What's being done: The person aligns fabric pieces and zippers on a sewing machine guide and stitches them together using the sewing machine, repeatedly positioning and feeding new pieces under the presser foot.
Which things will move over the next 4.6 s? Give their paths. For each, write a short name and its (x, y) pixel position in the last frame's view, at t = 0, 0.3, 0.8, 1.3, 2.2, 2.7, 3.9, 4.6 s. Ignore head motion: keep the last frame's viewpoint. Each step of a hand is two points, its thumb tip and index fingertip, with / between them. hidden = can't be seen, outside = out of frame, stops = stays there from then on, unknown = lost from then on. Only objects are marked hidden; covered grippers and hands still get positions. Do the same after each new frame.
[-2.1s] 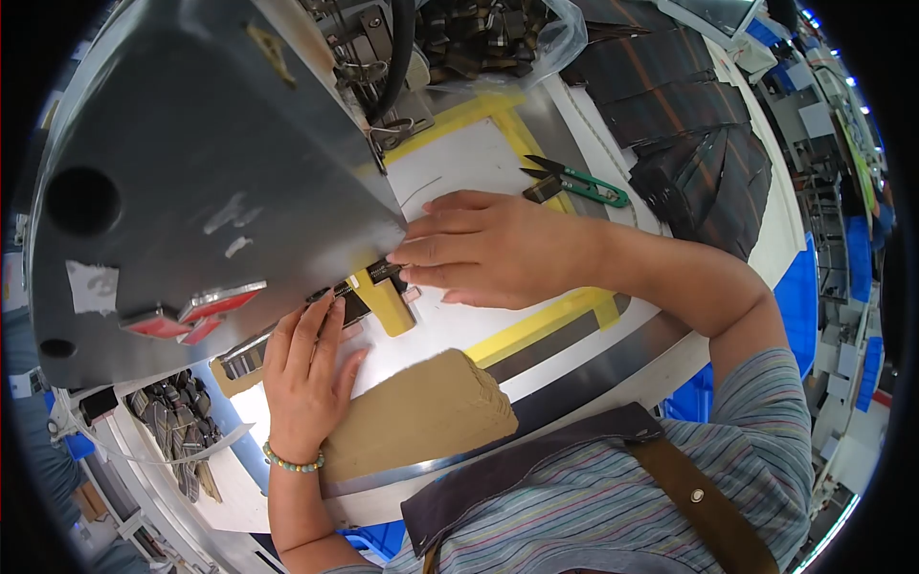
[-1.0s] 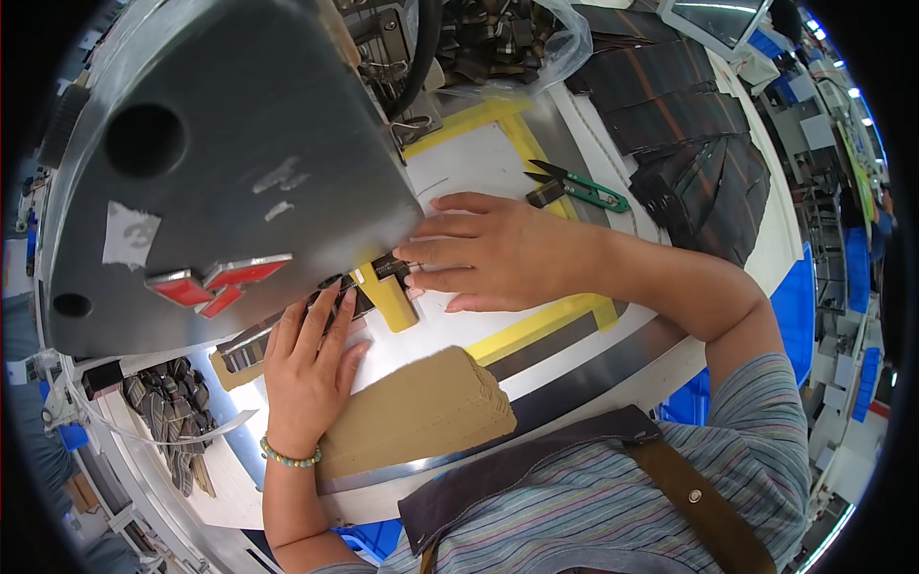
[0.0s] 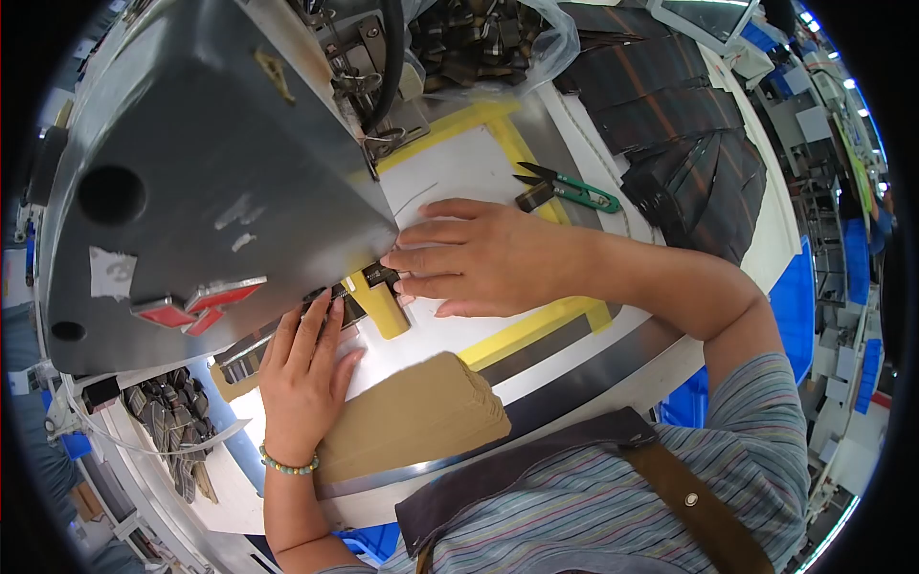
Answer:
small dark fabric tab: (534, 197) (534, 197) (534, 197) (534, 197) (524, 203) (503, 240) hidden (490, 254)
left hand: (349, 354)/(333, 303) (350, 354)/(332, 303) (349, 355)/(334, 304) (357, 358)/(340, 298) (355, 359)/(331, 298) (356, 359)/(332, 297) (371, 363)/(332, 297) (354, 354)/(329, 303)
right hand: (442, 314)/(408, 287) (439, 309)/(405, 278) (436, 307)/(401, 273) (437, 306)/(398, 275) (544, 215)/(522, 190) (500, 245)/(471, 230) (450, 279)/(392, 273) (533, 255)/(506, 221)

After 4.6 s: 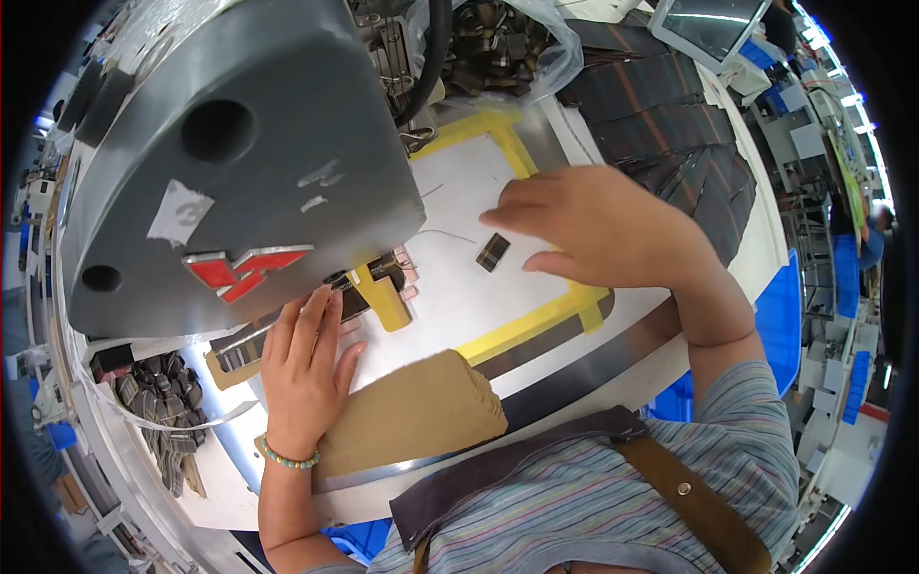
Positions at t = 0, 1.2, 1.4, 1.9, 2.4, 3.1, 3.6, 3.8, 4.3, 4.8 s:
small dark fabric tab: (492, 253) (372, 273) (383, 273) (383, 267) (385, 261) (382, 262) (387, 261) (387, 259) (387, 254) (386, 249)
left hand: (355, 347)/(334, 295) (355, 325)/(342, 296) (374, 334)/(366, 276) (380, 336)/(373, 272) (384, 334)/(374, 282) (382, 333)/(367, 278) (378, 327)/(369, 275) (373, 301)/(365, 247) (372, 296)/(365, 240) (378, 318)/(370, 265)
right hand: (532, 255)/(508, 223) (393, 261)/(387, 255) (390, 258)/(389, 260) (432, 295)/(400, 274) (435, 297)/(397, 274) (435, 298)/(402, 273) (430, 264)/(402, 217) (428, 236)/(408, 195) (426, 230)/(406, 189) (432, 254)/(414, 207)

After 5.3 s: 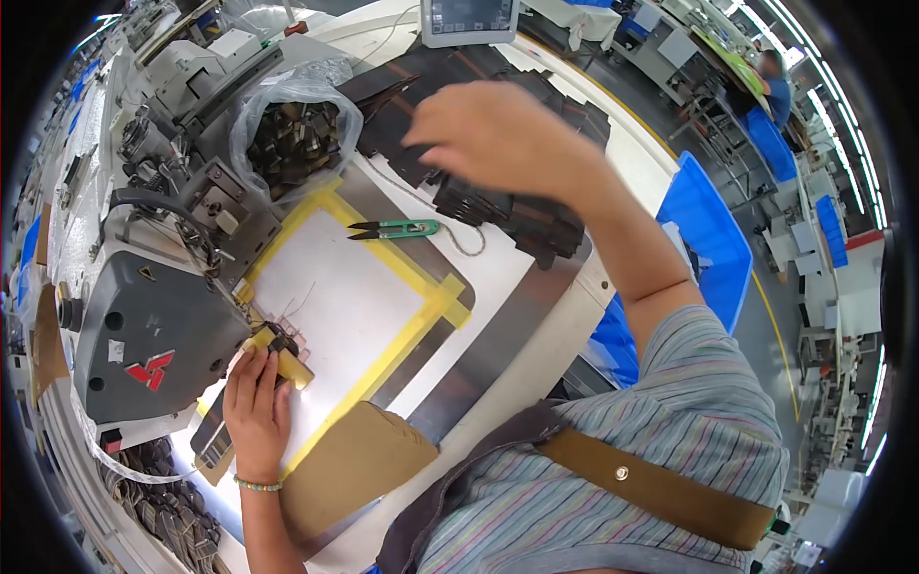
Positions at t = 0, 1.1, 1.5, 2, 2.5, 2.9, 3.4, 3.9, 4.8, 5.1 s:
long dark plaid fabric strip: hidden (371, 222) (378, 217) (377, 207) (369, 228) (375, 220) (377, 212) (356, 206) (370, 226) (377, 229)
left hand: (283, 384)/(271, 356) (279, 378)/(270, 360) (305, 387)/(285, 345) (301, 381)/(287, 349) (291, 377)/(284, 350) (274, 378)/(265, 350) (264, 384)/(256, 346) (252, 369)/(242, 350) (256, 349)/(257, 353) (272, 339)/(266, 362)
right hand: (433, 160)/(419, 140) (292, 323)/(286, 319) (287, 306)/(282, 298) (311, 315)/(288, 328) (329, 326)/(305, 348) (329, 324)/(304, 344) (321, 317)/(295, 342) (302, 307)/(280, 318) (310, 324)/(279, 311) (330, 329)/(295, 336)

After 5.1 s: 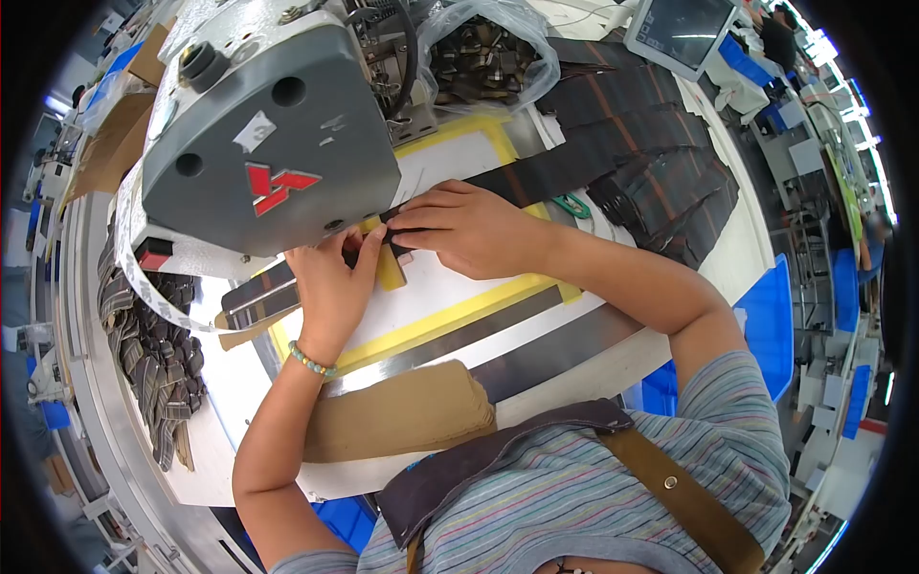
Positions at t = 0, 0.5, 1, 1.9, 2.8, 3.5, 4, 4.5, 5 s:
long dark plaid fabric strip: (534, 178) (531, 176) (529, 179) (527, 178) (530, 178) (533, 172) (519, 147) (525, 144) (521, 162)
left hand: (377, 230)/(355, 250) (380, 232)/(361, 249) (367, 235)/(364, 247) (367, 262)/(370, 233) (367, 282)/(362, 234) (361, 275)/(360, 230) (347, 241)/(343, 223) (348, 238)/(340, 220) (349, 263)/(352, 228)
right hand: (440, 248)/(403, 238) (435, 251)/(402, 244) (430, 256)/(402, 247) (429, 252)/(402, 237) (436, 252)/(401, 238) (434, 248)/(402, 235) (421, 220)/(394, 209) (423, 220)/(405, 211) (419, 232)/(395, 216)

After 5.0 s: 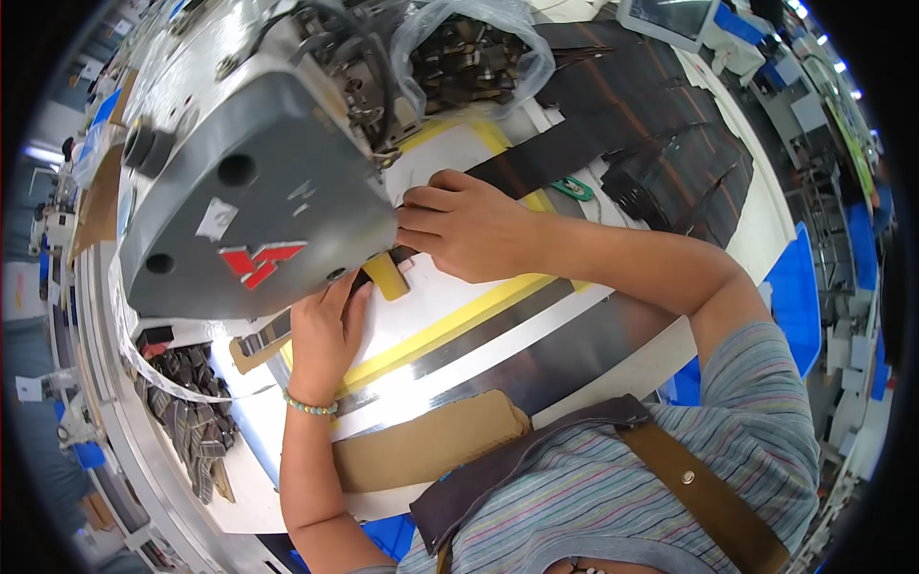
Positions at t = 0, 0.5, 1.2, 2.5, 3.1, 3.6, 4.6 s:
left hand: (361, 292)/(359, 256) (364, 303)/(356, 262) (364, 307)/(353, 265) stops

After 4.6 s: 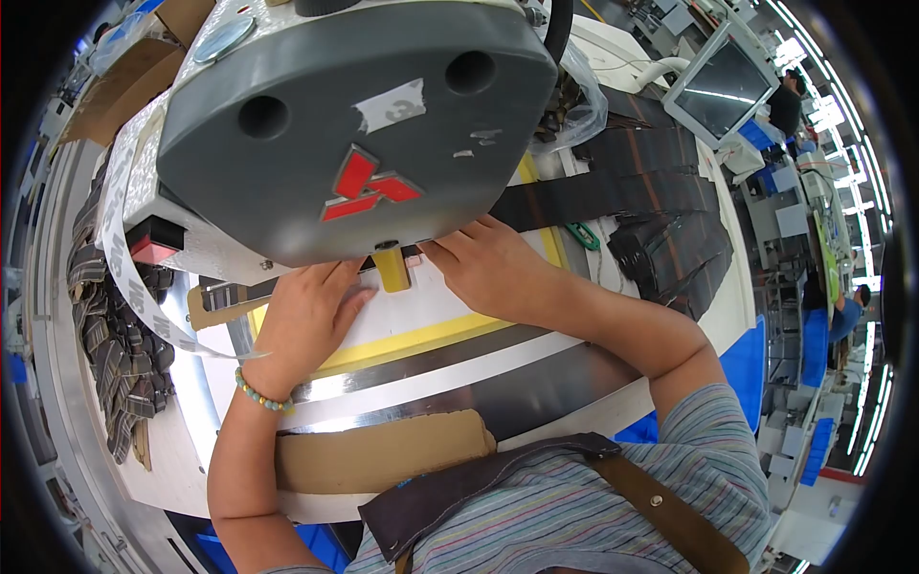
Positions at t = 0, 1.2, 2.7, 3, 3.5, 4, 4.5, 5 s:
green thread snips: (580, 232) (580, 232) (580, 232) (554, 226) (556, 233) (559, 241) (562, 250) (562, 250)
long dark plaid fabric strip: (554, 202) (558, 209) hidden hidden (482, 372) (469, 368) (520, 349) (518, 357)
dark fabric band with pale stripes: (241, 293) (242, 295) (301, 423) (298, 431) (312, 423) (311, 399) (322, 358) (313, 393)
left hand: (364, 299)/(363, 250) (364, 298)/(368, 254) (429, 402)/(432, 383) (426, 390)/(438, 370) (437, 395)/(457, 374) (421, 389)/(443, 364) (468, 390)/(461, 304) (434, 359)/(441, 298)
right hand: (443, 267)/(427, 238) (443, 273)/(428, 244) (467, 406)/(480, 390) (555, 252)/(553, 228) (456, 350)/(437, 342) (495, 278)/(492, 256) (474, 352)/(448, 326) (472, 345)/(448, 319)

